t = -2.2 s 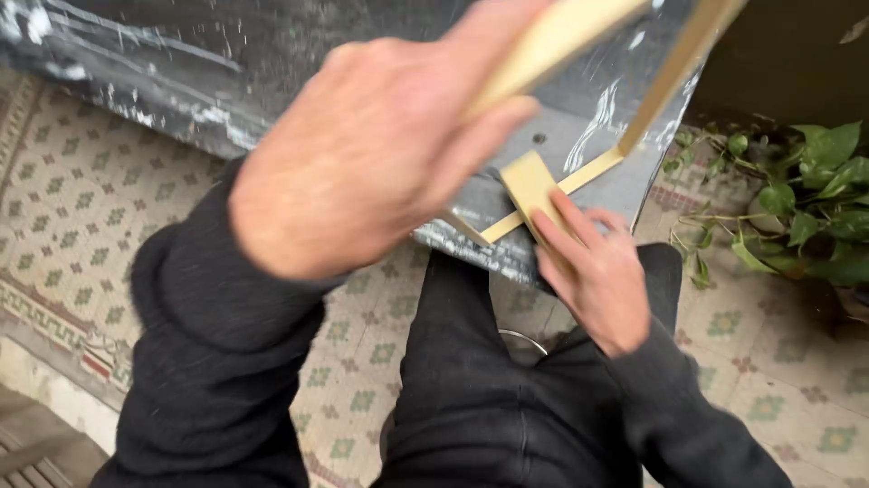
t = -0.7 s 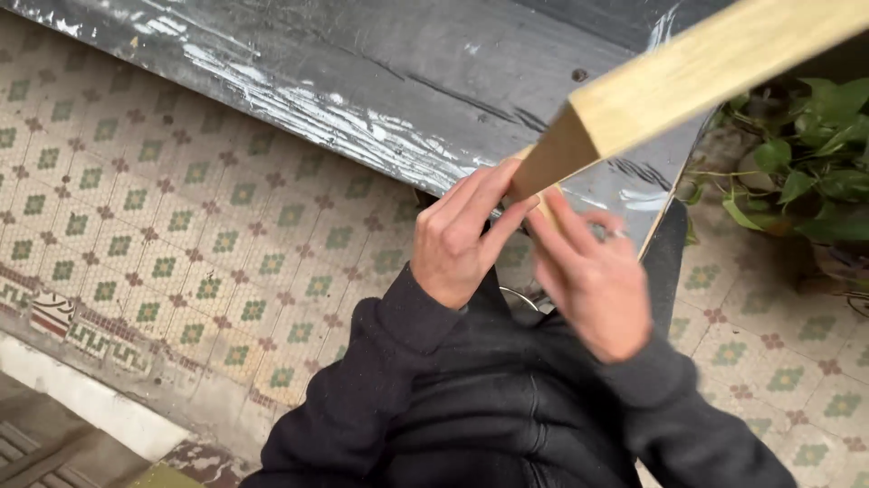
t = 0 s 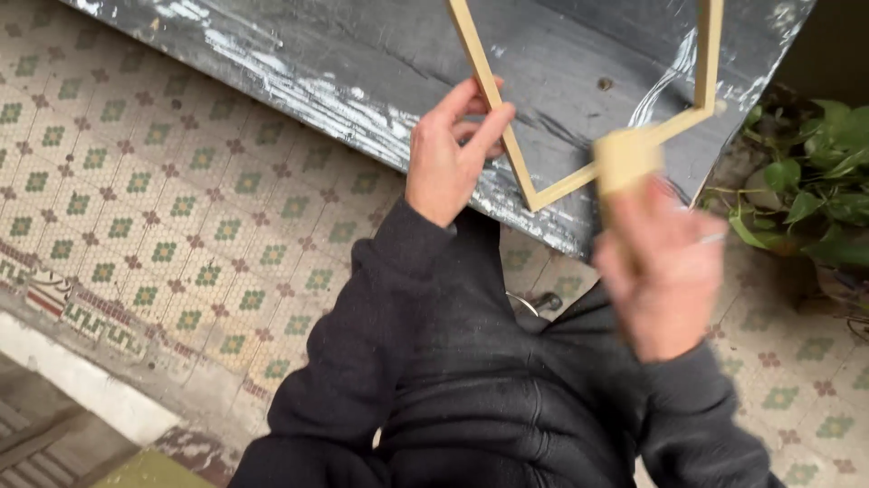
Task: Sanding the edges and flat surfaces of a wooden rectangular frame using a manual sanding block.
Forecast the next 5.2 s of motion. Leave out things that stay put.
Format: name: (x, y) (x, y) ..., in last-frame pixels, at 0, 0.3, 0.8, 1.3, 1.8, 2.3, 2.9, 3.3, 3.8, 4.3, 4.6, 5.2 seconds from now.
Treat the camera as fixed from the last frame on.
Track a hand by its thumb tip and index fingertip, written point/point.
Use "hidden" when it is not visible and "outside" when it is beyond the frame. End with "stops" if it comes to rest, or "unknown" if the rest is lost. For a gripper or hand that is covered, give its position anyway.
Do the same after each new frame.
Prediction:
rectangular wooden frame: (591, 68) (557, 94) (597, 134) (591, 151) (579, 153) (574, 155) (565, 144) (570, 145) (558, 149) stops
wooden sanding block: (630, 203) (752, 294) (728, 315) (694, 297) (672, 296) (663, 298) (704, 201) (715, 206) (719, 194) (665, 281) (724, 187) (651, 302)
left hand: (507, 110)/(500, 82) (518, 181)/(508, 187) (590, 262)/(623, 248) (617, 289)/(647, 272) (600, 288)/(631, 274) (617, 298)/(658, 267) (622, 292)/(663, 240) (622, 297)/(674, 222) (620, 307)/(669, 227) (617, 302)/(666, 221) (613, 310)/(665, 232) (617, 315)/(662, 227)
right hand: (618, 240)/(625, 192) (738, 289)/(797, 242) (764, 303)/(745, 253) (726, 288)/(710, 252) (685, 288)/(707, 249) (676, 288)/(696, 250) (724, 190)/(760, 149) (718, 207)/(751, 171) (735, 175)/(765, 137) (672, 271)/(706, 232) (756, 144)/(767, 104) (678, 269)/(711, 230)

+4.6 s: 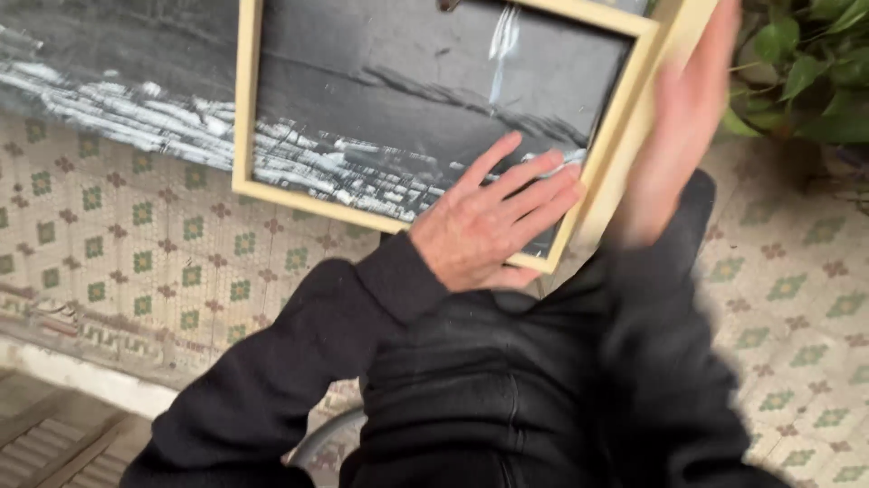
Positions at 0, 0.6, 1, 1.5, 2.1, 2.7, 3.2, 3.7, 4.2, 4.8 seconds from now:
rectangular wooden frame: (432, 111) (429, 106) (426, 107) (427, 116) (427, 115) (446, 98) (473, 106) (463, 83) (427, 96) (425, 94)
wooden sanding block: (641, 115) (558, 286) (561, 283) (620, 158) (627, 149) (580, 232) (596, 114) (591, 70) (570, 246) (615, 155)
left hand: (538, 284)/(577, 186) (540, 292)/(574, 181) (534, 290)/(574, 183) (533, 293)/(572, 186) (524, 285)/(576, 182) (532, 278)/(573, 184) (524, 273)/(567, 190) (531, 255)/(570, 168) (529, 269)/(572, 162) (531, 277)/(568, 169)
right hand: (665, 52)/outside (582, 243)/(628, 178) (575, 255)/(620, 189) (615, 148)/(666, 86) (624, 150)/(675, 86) (576, 226)/(621, 164) (617, 77)/(640, 27) (619, 53)/(607, 29) (582, 218)/(623, 155) (612, 140)/(665, 69)

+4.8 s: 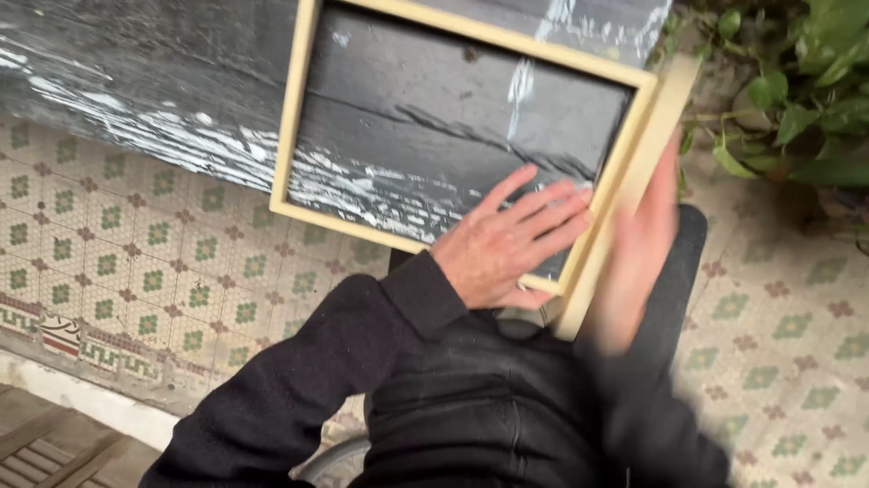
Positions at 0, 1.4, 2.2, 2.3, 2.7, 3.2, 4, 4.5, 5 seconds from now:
rectangular wooden frame: (455, 138) (490, 149) (480, 130) (468, 138) (462, 110) (449, 138) (449, 136) (456, 137) (458, 128)
wooden sanding block: (629, 198) (672, 43) (595, 282) (589, 277) (645, 133) (573, 289) (587, 270) (593, 243) (637, 138)
left hand: (548, 308)/(586, 209) (564, 297)/(588, 216) (568, 281)/(586, 186) (548, 288)/(585, 192) (547, 291)/(586, 184) (541, 293)/(585, 188) (548, 308)/(580, 190) (557, 303)/(583, 194) (548, 308)/(585, 196)
right hand: (627, 185)/(673, 125) outside (611, 278)/(623, 234) (601, 275)/(619, 228) (640, 140)/(694, 83) (566, 280)/(613, 231) (596, 248)/(645, 191) (588, 247)/(634, 186) (653, 106)/(698, 53)

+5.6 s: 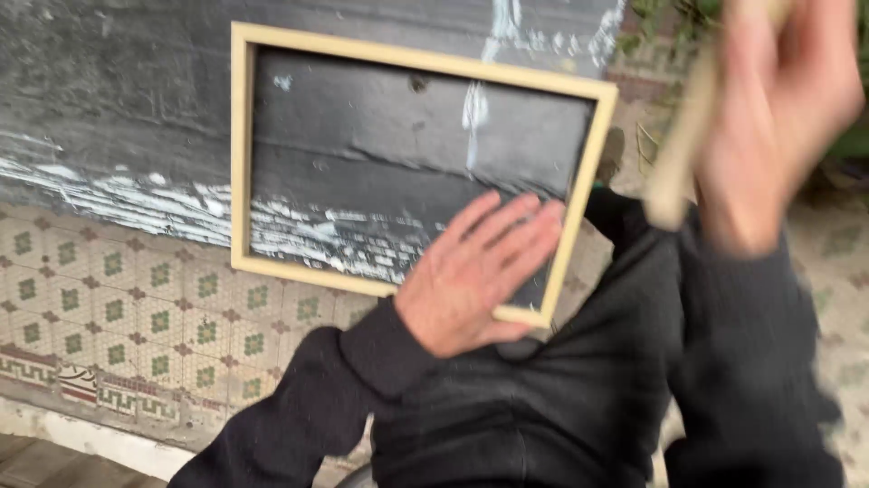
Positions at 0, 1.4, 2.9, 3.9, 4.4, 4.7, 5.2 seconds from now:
rectangular wooden frame: (414, 174) (512, 164) (469, 150) (469, 155) (471, 143) (472, 152) (487, 141)
wooden sanding block: (699, 95) (648, 341) (581, 268) (560, 337) (594, 203) (559, 365) (579, 243)
left hand: (522, 330)/(563, 214) (390, 145)/(376, 139) (544, 329)/(557, 243) (536, 324)/(555, 246) (526, 330)/(554, 254) (523, 324)/(550, 246) (518, 325)/(546, 251)
right hand: (744, 53)/(744, 32) (696, 329)/(680, 241) (580, 262)/(616, 200) (553, 327)/(597, 272) (598, 179)/(633, 129) (553, 359)/(590, 289) (577, 240)/(616, 182)

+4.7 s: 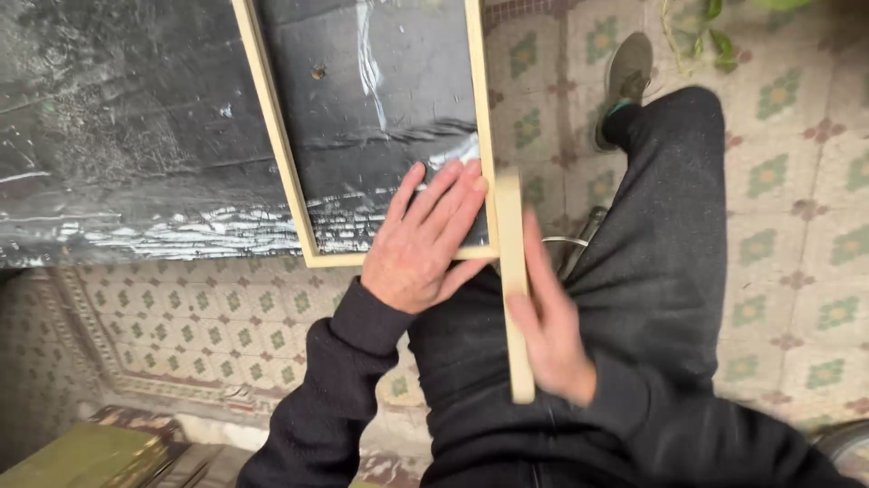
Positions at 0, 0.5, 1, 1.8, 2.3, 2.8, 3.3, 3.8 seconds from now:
rectangular wooden frame: (377, 108) (381, 94) (372, 88) (371, 91) (381, 82) (386, 81) (376, 89) (377, 89)
wooden sanding block: (515, 285) (502, 162) (476, 96) (510, 149) outside outside (517, 62) (504, 141)
left hand: (489, 257)/(480, 174) (486, 259)/(478, 180) (485, 246)/(477, 167) (487, 250)/(459, 121) (483, 264)/(463, 126) (486, 261)/(466, 123) (482, 261)/(462, 121) (481, 257)/(476, 129)
right hand: (511, 281)/(528, 204) (499, 159)/(518, 89) (473, 45)/(468, 28) (508, 142)/(531, 69) outside outside (509, 47)/outside (500, 116)/(523, 33)

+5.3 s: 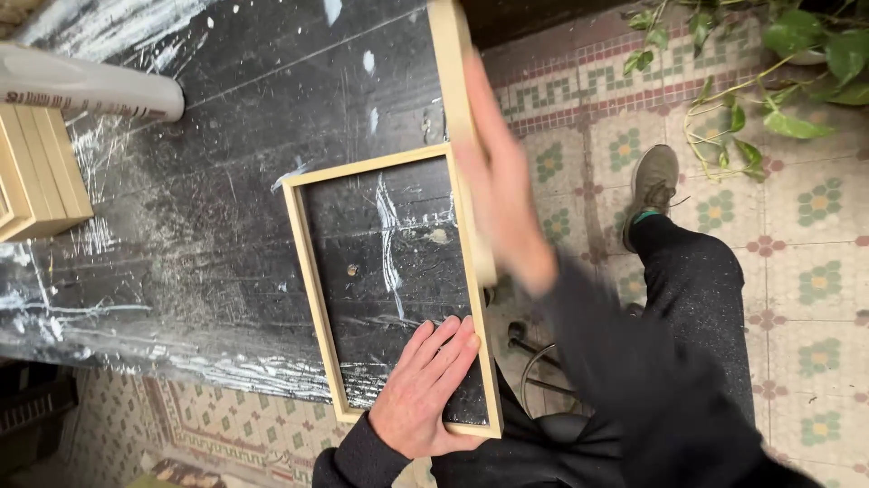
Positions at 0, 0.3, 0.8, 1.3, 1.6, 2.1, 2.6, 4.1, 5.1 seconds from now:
wooden sanding block: (462, 142) (483, 321) (477, 185) (486, 155) (508, 395) (462, 366) (494, 284) (465, 302) (496, 312)
left hand: (481, 434)/(472, 331) (484, 435)/(470, 335) (481, 439)/(462, 333) (478, 439)/(455, 335) (481, 435)/(451, 335) (491, 444)/(459, 338) (501, 450)/(469, 337) (474, 445)/(452, 336) (484, 451)/(457, 341)
right hand: (461, 132)/(476, 64) (483, 340)/(504, 255) (466, 184)/(487, 111) (461, 128)/(484, 72) (494, 396)/(527, 334) (458, 366)/(463, 319) (480, 274)/(495, 216) (461, 308)/(466, 242) (483, 287)/(507, 218)

